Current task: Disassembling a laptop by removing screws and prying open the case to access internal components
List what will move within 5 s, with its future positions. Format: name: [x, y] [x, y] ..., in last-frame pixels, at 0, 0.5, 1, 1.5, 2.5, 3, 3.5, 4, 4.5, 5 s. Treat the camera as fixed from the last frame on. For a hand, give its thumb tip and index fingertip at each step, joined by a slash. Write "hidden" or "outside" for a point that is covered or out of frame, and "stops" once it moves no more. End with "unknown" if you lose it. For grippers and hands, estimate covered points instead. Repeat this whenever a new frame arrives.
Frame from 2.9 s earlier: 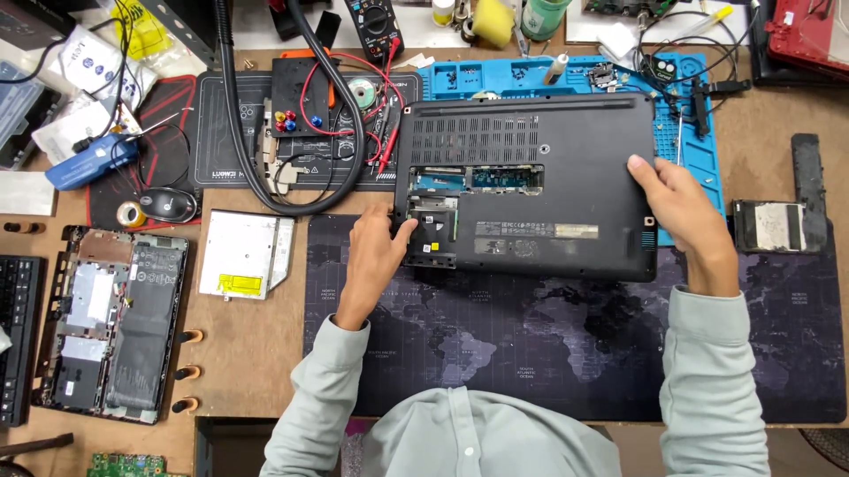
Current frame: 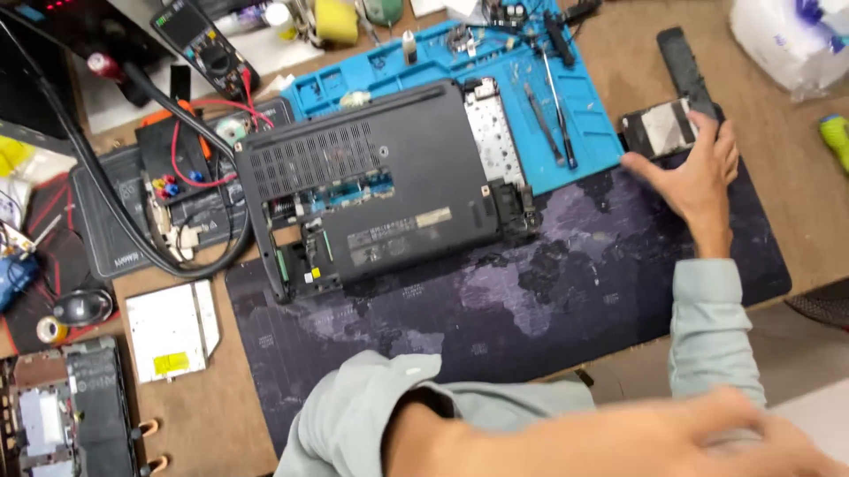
black L-shaped access cover: [670, 122] [674, 112] [704, 77] [408, 177] [273, 201] [267, 225] [268, 237] [277, 231] stops
left hand: outside/[828, 474] [572, 347]/[616, 357] [551, 301]/[559, 294] [436, 237]/[398, 192] [268, 230]/[249, 204] [218, 274]/[203, 253] [265, 296]/[242, 267] [293, 290]/[249, 263] [295, 289]/[271, 268] [286, 280]/[277, 265]
right hand: [625, 158]/[691, 115] [632, 158]/[682, 116] [752, 94]/[754, 91] [493, 192]/[498, 182] [326, 200]/[300, 165] [316, 210]/[294, 187] [308, 222]/[287, 197] [312, 218]/[293, 188] [317, 216]/[303, 189] [312, 216]/[292, 200]

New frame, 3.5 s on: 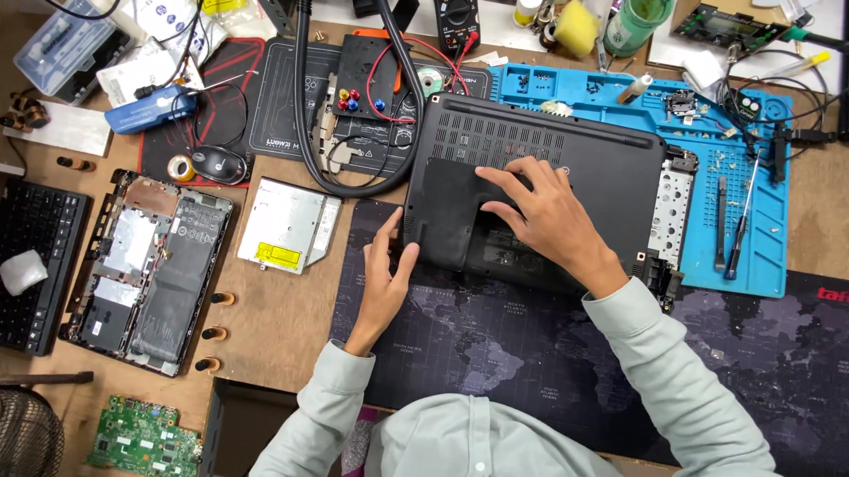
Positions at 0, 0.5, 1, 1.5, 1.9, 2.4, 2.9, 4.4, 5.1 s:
left hand: [410, 247]/[399, 210] [427, 254]/[400, 208] [431, 253]/[419, 223] [425, 240]/[423, 223] [426, 163]/[415, 147] [429, 165]/[413, 153] [429, 167]/[416, 155] [430, 161]/[413, 151] [454, 176]/[451, 145]

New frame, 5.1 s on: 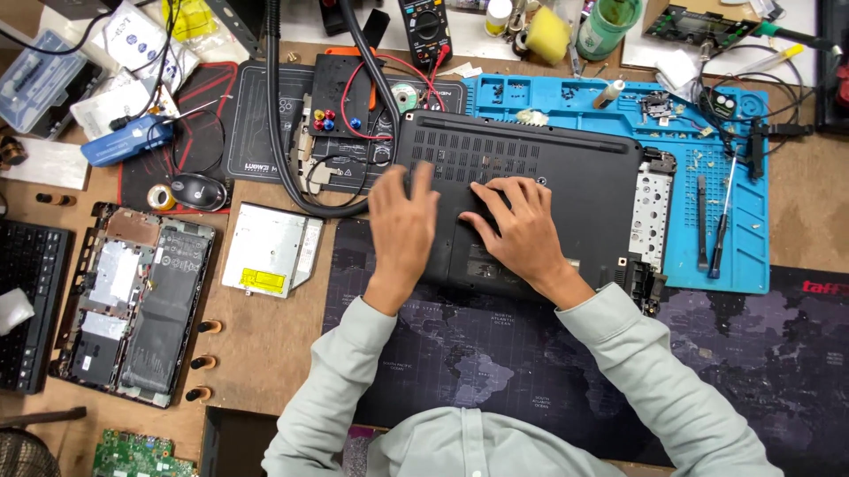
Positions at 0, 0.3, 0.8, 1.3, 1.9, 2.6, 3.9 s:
left hand: [432, 193]/[427, 163] [458, 204]/[463, 185] [466, 206]/[463, 191] [472, 211]/[462, 190] [473, 206]/[463, 188] [491, 212]/[465, 191] [522, 212]/[515, 192]
right hand: [467, 212]/[476, 186] [480, 214]/[489, 189] [485, 219]/[491, 194] [488, 217]/[490, 204] [487, 216]/[487, 213] [516, 239]/[518, 221] [524, 231]/[543, 205]

